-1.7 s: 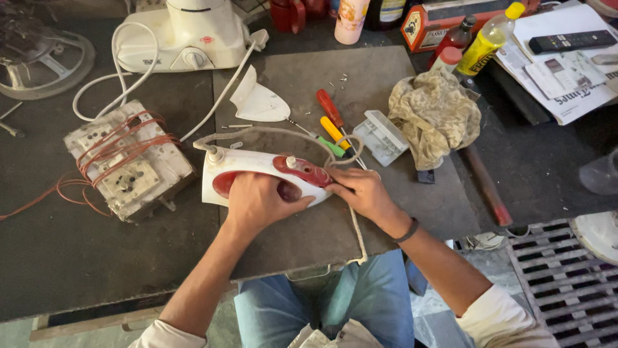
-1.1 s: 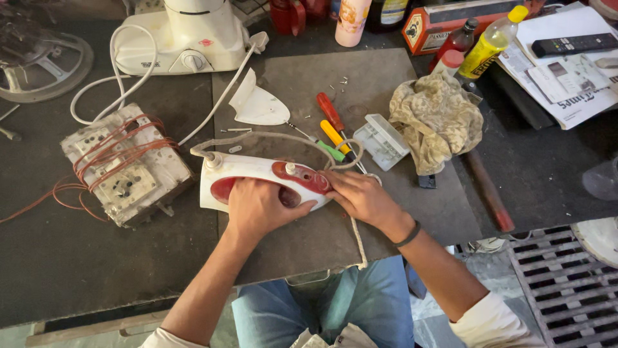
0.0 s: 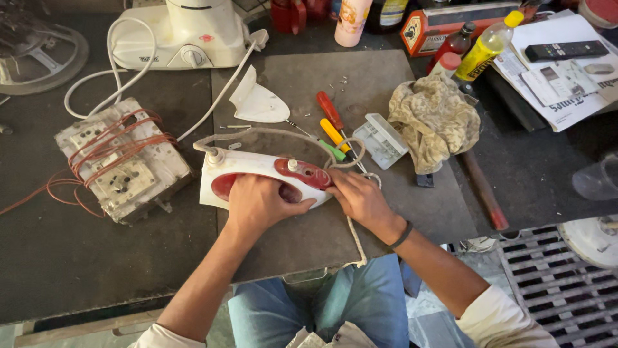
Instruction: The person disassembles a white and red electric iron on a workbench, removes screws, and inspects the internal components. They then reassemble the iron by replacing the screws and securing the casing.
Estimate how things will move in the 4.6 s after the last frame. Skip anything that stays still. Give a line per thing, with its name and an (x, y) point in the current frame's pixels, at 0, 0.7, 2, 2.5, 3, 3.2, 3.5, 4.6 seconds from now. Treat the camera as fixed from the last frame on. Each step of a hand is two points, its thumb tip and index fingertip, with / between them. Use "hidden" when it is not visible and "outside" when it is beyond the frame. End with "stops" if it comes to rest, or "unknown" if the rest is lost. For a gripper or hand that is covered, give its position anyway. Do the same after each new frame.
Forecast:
left hand: (311, 202)/(291, 184) (313, 201)/(293, 177) (315, 201)/(291, 177) (314, 204)/(288, 191) (305, 189)/(279, 194) (306, 192)/(286, 175) (309, 192)/(285, 146) (208, 147)/(219, 135)
right hand: (329, 192)/(329, 171) (327, 193)/(324, 172) (332, 189)/(329, 178) (323, 191)/(320, 170) (328, 205)/(327, 170) (328, 207)/(327, 174) (328, 208)/(326, 174) (294, 218)/(277, 190)

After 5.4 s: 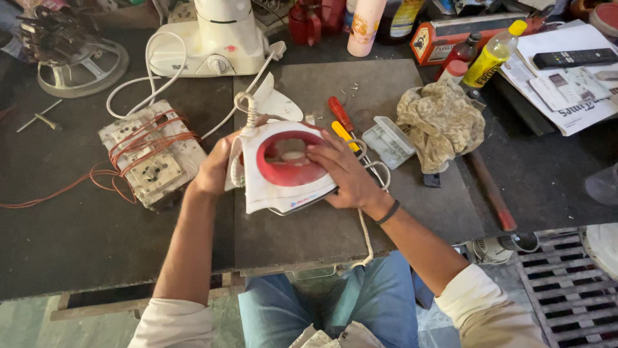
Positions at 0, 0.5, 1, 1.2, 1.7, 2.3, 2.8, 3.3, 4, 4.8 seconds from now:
white and red electric iron: (288, 164) (287, 161) (298, 174) (300, 171) (312, 154) (301, 158) (294, 160) (289, 163) (292, 163) (295, 163)
small black cylindrical part: hidden hidden hidden hidden hidden hidden hidden (236, 185) (246, 171) (243, 177)
left hand: (222, 142)/(265, 125) (227, 156)/(275, 115) (268, 172)/(276, 141) (267, 212)/(272, 184) (265, 196)/(269, 172) (245, 200)/(250, 184) (255, 184)/(260, 179) (224, 195)/(242, 178) (249, 183)/(242, 156) (251, 190)/(245, 170)
right hand: (323, 190)/(311, 157) (317, 188)/(315, 150) (315, 196)/(312, 157) (317, 189)/(315, 155) (320, 174)/(322, 136) (310, 179)/(314, 146) (307, 184)/(308, 148) stops

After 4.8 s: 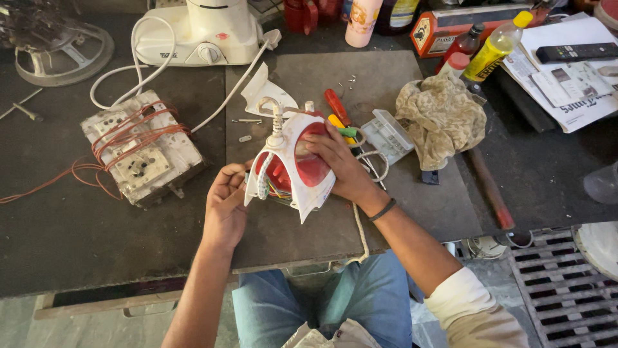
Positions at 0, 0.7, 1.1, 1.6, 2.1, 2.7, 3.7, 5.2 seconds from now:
white and red electric iron: (293, 160) (296, 156) (296, 152) (294, 155) (293, 155) (294, 157) (301, 157) (281, 165)
small black cylindrical part: (239, 175) (236, 180) (235, 193) (236, 196) (258, 204) (271, 171) (267, 174) hidden
left hand: (247, 188)/(241, 167) (235, 192)/(226, 178) (243, 206)/(226, 193) (240, 201)/(227, 193) (268, 208)/(250, 202) (272, 179)/(269, 175) (273, 178)/(253, 173) (238, 196)/(269, 174)
right hand: (307, 178)/(308, 146) (308, 174)/(312, 140) (307, 173)/(315, 137) (306, 173)/(311, 139) (307, 176)/(311, 139) (306, 178)/(309, 140) (310, 176)/(315, 140) (304, 173)/(288, 148)

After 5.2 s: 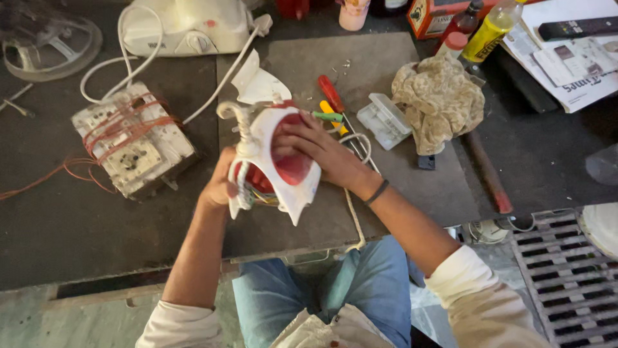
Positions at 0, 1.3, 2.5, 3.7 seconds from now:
white and red electric iron: (274, 159) (213, 144) (271, 126) (268, 130)
green-handled screwdriver: (325, 116) (303, 141) (313, 121) (309, 136)
left hand: (232, 192)/(263, 169) (151, 168)/(192, 137) (250, 144)/(261, 143) (239, 143)/(260, 140)
right hand: (299, 166)/(280, 142) (303, 145)/(312, 140) (320, 132)/(329, 127) (317, 150)/(311, 132)

